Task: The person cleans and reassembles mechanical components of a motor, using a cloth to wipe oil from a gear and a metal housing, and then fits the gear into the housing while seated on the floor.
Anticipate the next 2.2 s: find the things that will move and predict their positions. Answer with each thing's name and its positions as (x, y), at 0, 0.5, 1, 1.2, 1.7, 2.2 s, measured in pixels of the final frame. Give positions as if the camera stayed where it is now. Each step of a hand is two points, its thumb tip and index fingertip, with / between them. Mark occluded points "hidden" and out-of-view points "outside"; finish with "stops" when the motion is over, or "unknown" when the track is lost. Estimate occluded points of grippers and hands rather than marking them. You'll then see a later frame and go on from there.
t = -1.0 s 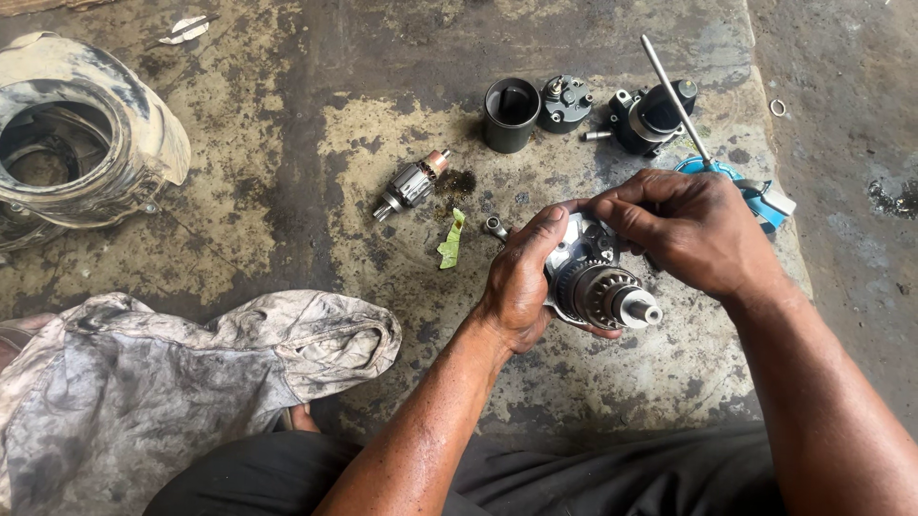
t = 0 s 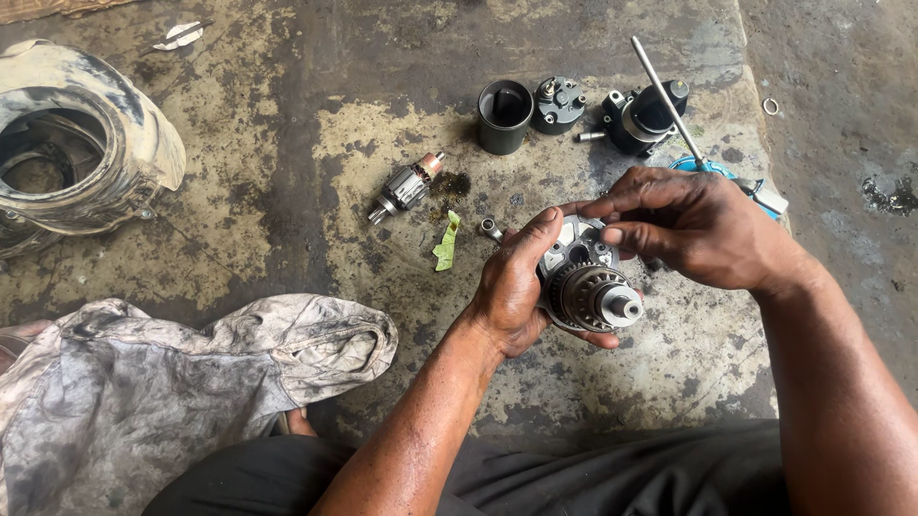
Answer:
metal gear assembly with shaft and round plate: (587, 285) (581, 287) (574, 278) (558, 255) (543, 239) (532, 229)
black metal motor housing: (643, 118) (643, 118) (643, 118) (643, 118) (796, 57) (881, 176)
left hand: (550, 207)/(608, 204) (559, 205)/(616, 211) (536, 201)/(594, 201) (503, 180)/(571, 182) (458, 166)/(536, 157) (451, 176)/(517, 164)
right hand: (610, 238)/(583, 216) (614, 244)/(593, 216) (635, 190)/(612, 179) (775, 67)/(777, 46) (778, 68)/(829, 22) outside/(847, 77)

